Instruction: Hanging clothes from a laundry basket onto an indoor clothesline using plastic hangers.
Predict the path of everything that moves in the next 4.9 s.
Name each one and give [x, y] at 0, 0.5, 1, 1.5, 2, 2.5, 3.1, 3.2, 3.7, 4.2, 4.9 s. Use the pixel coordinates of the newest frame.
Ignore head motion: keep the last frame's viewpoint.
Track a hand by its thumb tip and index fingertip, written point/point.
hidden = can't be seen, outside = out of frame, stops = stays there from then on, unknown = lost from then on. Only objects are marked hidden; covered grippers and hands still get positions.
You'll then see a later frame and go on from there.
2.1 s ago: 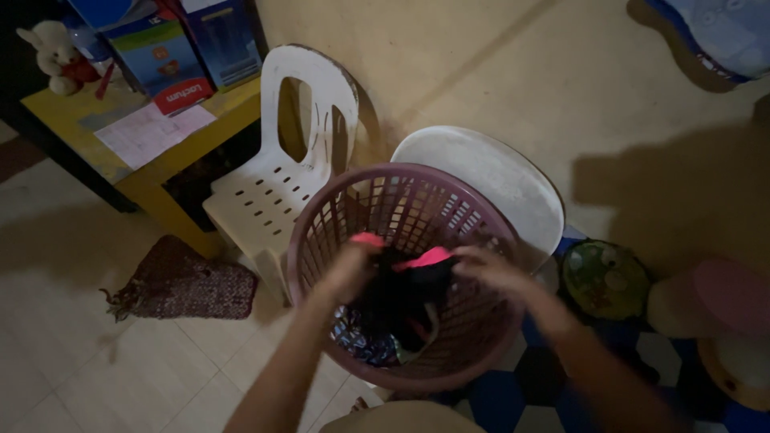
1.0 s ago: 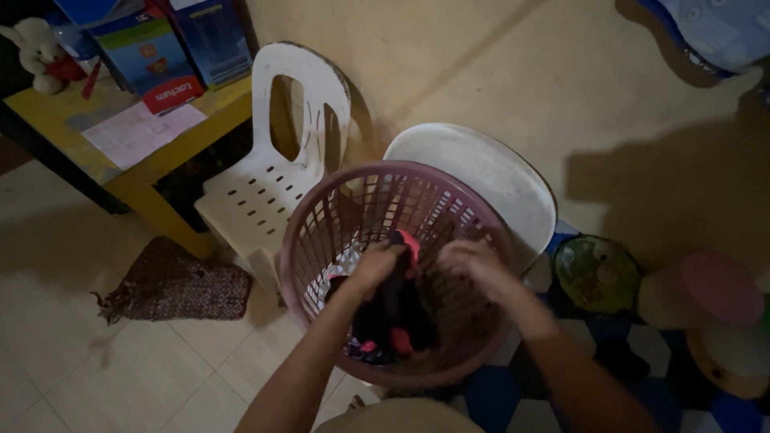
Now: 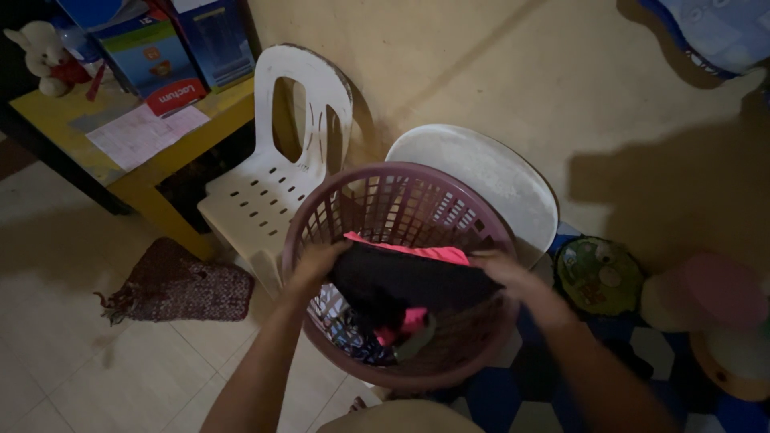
black garment with pink trim: [403, 283] [399, 297] [430, 281] [383, 300] [429, 278] [433, 313] [410, 275] [409, 277] [411, 291] [415, 250] [434, 267]
left hand: [347, 244]/[342, 254] [414, 266]/[417, 250] [361, 266]/[361, 247] [401, 239]/[409, 246] [466, 267]/[471, 288] [422, 251]/[415, 258] [327, 229]/[316, 211] [340, 234]/[346, 236] [420, 238]/[418, 229] [443, 308]/[430, 288] [393, 296]/[390, 295]
right hand: [468, 259]/[464, 257] [409, 264]/[408, 257] [455, 234]/[439, 231] [444, 265]/[432, 259] [432, 264]/[416, 270] [460, 264]/[446, 267] [512, 230]/[503, 235] [498, 239]/[494, 240] [416, 261]/[410, 254] [410, 206]/[405, 194] [467, 193]/[456, 193]

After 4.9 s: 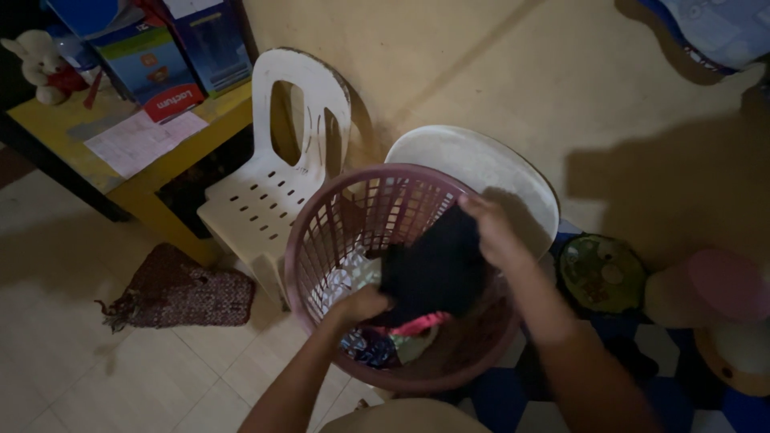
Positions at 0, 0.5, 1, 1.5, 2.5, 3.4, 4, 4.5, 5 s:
black garment with pink trim: [431, 274] [396, 301] [400, 286] [429, 284] [402, 291] [385, 281] [400, 290] [405, 290] [405, 278]
left hand: [390, 303]/[388, 302] [410, 258]/[414, 261] [360, 247]/[361, 244] [351, 256]/[355, 260] [387, 247]/[396, 259] [297, 237]/[320, 224] [388, 248]/[397, 247] [386, 263]/[400, 271] [366, 242]/[366, 252]
right hand: [462, 200]/[452, 200] [435, 230]/[417, 230] [447, 260]/[448, 256] [475, 236]/[474, 223] [426, 258]/[421, 260] [442, 244]/[439, 237] [429, 254]/[432, 250] [433, 247]/[429, 242] [456, 225]/[453, 225]

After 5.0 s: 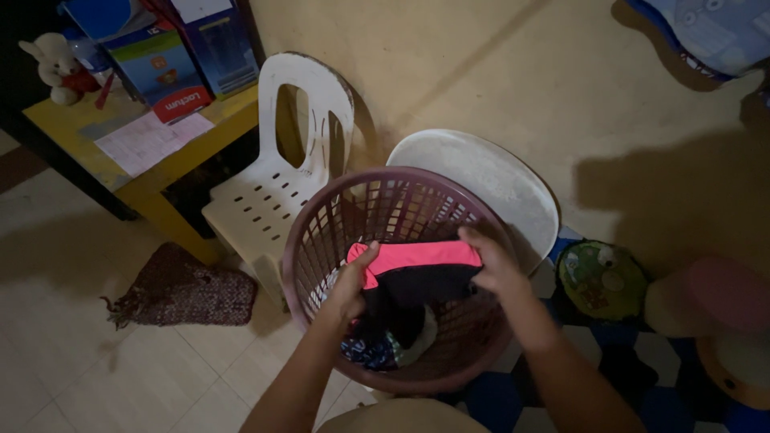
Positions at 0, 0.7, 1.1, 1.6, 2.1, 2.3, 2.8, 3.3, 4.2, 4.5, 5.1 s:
black garment with pink trim: [411, 279] [412, 279] [412, 278] [397, 285] [399, 284] [408, 283] [411, 293] [413, 286] [405, 275] [399, 260] [395, 303]
left hand: [374, 243]/[373, 253] [374, 240]/[370, 248] [370, 239]/[361, 250] [373, 245]/[381, 250] [365, 247]/[371, 243] [363, 242]/[367, 242] [418, 254]/[414, 247] [428, 256]/[426, 257] [418, 234]/[428, 243] [377, 199]/[399, 195] [420, 254]/[415, 251]
right hand: [463, 227]/[459, 227] [456, 247]/[452, 231] [458, 244]/[452, 225] [447, 246]/[447, 233] [451, 245]/[447, 253] [461, 246]/[460, 254] [419, 240]/[415, 235] [419, 215]/[410, 198] [424, 243]/[411, 240] [435, 286]/[437, 271] [423, 280]/[414, 274]

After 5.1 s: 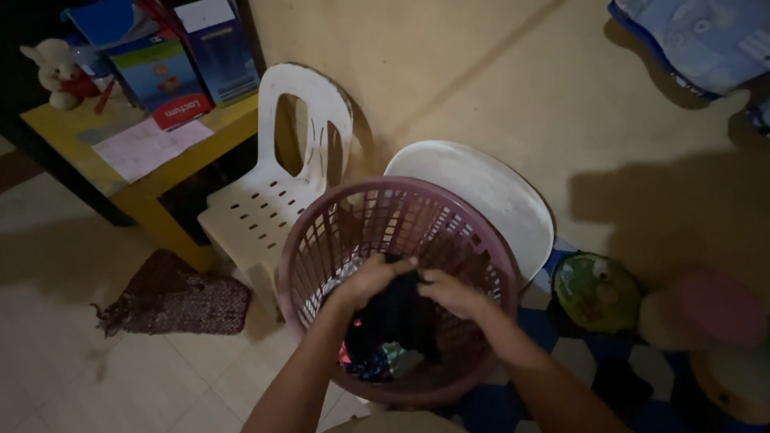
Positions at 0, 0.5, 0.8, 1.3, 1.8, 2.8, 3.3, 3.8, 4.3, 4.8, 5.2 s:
black garment with pink trim: [391, 313] [407, 259] [408, 301] [410, 257] [405, 278] [402, 326] [408, 236] [398, 209] [386, 217] [326, 229] [289, 281]
left hand: [416, 263]/[411, 261] [422, 310]/[415, 301] [393, 220]/[414, 233] [342, 229]/[367, 224] [328, 243]/[347, 253] [413, 283]/[410, 290] [307, 190]/[304, 197] [274, 152]/[281, 134] [295, 112]/[295, 99] [179, 74]/[174, 68] [51, 181]/[51, 149]
right hand: [419, 290]/[410, 283] [425, 219]/[418, 209] [420, 267]/[411, 264] [340, 285]/[345, 270] [447, 244]/[456, 252] [437, 255]/[428, 254] [511, 220]/[524, 222] [531, 195]/[528, 183] [494, 169]/[500, 170] [466, 204]/[466, 195] [416, 240]/[432, 231]

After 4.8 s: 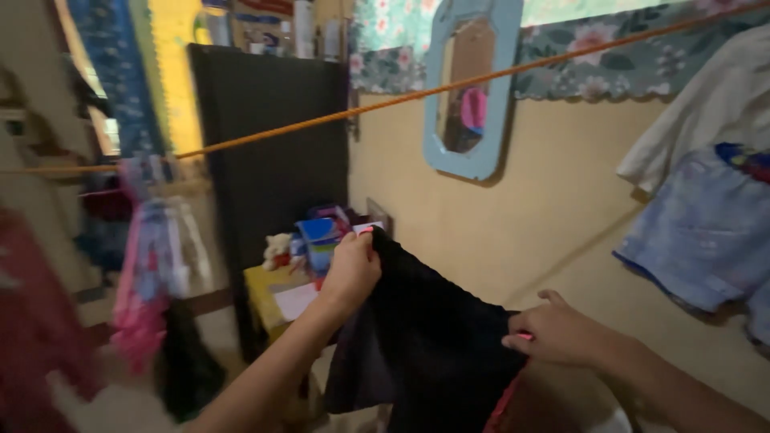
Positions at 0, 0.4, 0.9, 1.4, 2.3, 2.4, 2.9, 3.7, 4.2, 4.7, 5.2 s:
black garment with pink trim: [421, 343] [394, 369] [319, 386] [340, 373] [360, 388] [367, 383] [449, 313] [433, 329] [479, 357] [454, 398] [458, 350]
white plastic hanger: [189, 238] [189, 238] [189, 238] [248, 242] [430, 319] [441, 338] [477, 290] [474, 288] [470, 275] [443, 318] [480, 302]
left hand: [373, 251]/[371, 249] [308, 286]/[311, 273] [329, 286]/[332, 286] [367, 303]/[370, 293] [369, 292]/[373, 269] [377, 289]/[377, 269] [416, 299]/[433, 262] [454, 385]/[444, 377] [474, 341]/[469, 344] [398, 285]/[398, 280] [400, 284]/[411, 280]
right hand: [511, 345]/[514, 342] [477, 359]/[489, 361] [313, 284]/[314, 278] [262, 222]/[265, 226] [438, 291]/[454, 298] [449, 310]/[460, 319] [483, 248]/[481, 262] [480, 246]/[478, 259] [474, 277]/[497, 268] [466, 321]/[460, 319] [505, 323]/[505, 320]

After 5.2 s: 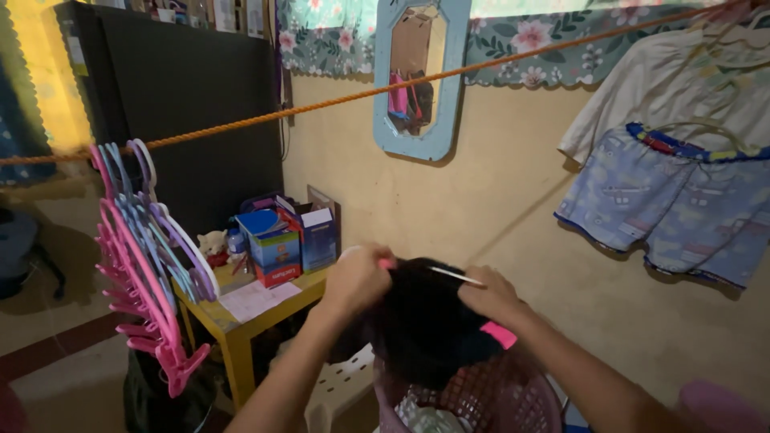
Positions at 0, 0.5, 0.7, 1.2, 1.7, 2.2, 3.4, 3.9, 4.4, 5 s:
black garment with pink trim: [433, 322] [419, 344] [410, 347] [423, 336] [406, 331] [406, 321] [426, 322] [417, 330] outside outside
white plastic hanger: [451, 275] [437, 268] [431, 276] [441, 275] [421, 274] [415, 258] [436, 264] [436, 258] [415, 377] [235, 421]
left hand: [380, 267]/[388, 262] [413, 280]/[412, 266] [400, 284]/[403, 268] [391, 298]/[402, 287] [373, 290]/[400, 268] [381, 259]/[401, 244] [402, 261]/[391, 247] [376, 260]/[381, 250] [358, 369]/[367, 359] [192, 410]/[208, 397]
right hand: [467, 292]/[465, 290] [467, 275]/[462, 266] [485, 276]/[483, 263] [511, 244]/[498, 236] [513, 258]/[509, 247] [468, 300]/[462, 263] [458, 269]/[446, 251] [456, 280]/[455, 271] [424, 399]/[398, 371] outside

